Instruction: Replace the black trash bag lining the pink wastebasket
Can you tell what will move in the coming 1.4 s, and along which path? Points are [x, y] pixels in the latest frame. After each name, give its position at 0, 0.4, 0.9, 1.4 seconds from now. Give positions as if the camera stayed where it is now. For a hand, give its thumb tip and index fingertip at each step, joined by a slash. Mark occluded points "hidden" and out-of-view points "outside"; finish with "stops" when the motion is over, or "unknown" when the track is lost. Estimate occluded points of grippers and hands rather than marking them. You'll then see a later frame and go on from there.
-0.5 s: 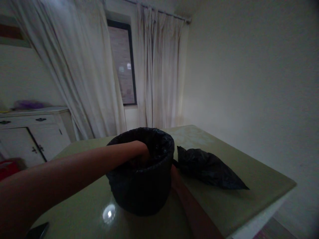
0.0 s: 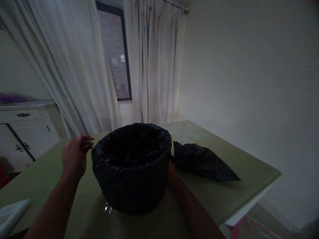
wide-open black trash bag: [133, 167] [137, 167] stops

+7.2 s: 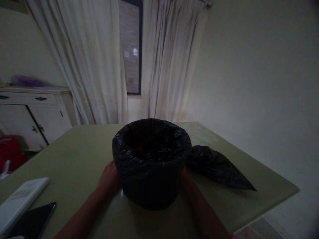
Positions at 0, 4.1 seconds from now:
pink plastic wastebasket: [151, 174] [146, 159]
wide-open black trash bag: [151, 163] [87, 116]
left hand: [123, 171]/[128, 166] [64, 86]/[75, 87]
right hand: [170, 159]/[168, 155] [175, 155]/[171, 150]

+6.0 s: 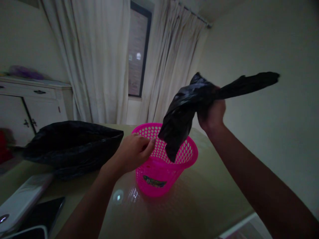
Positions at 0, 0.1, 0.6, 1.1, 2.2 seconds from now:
crumpled black trash bag: [195, 103] [177, 120] [163, 143] [152, 133] [159, 138]
left hand: [156, 141]/[142, 154] [156, 140]/[142, 154] [153, 141]/[157, 138] [141, 127]/[140, 120] [153, 134]/[151, 133]
right hand: [203, 82]/[194, 90] [185, 97]/[183, 103] [166, 126]/[159, 125] [159, 143]/[158, 132] [173, 129]/[171, 130]

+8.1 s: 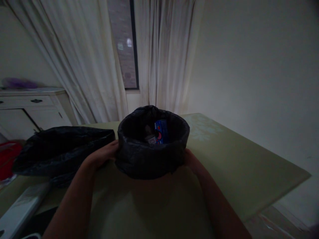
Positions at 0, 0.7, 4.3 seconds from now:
left hand: [127, 146]/[129, 146] [126, 157]/[130, 136] unknown
right hand: [173, 158]/[171, 155] [179, 164]/[173, 145] unknown

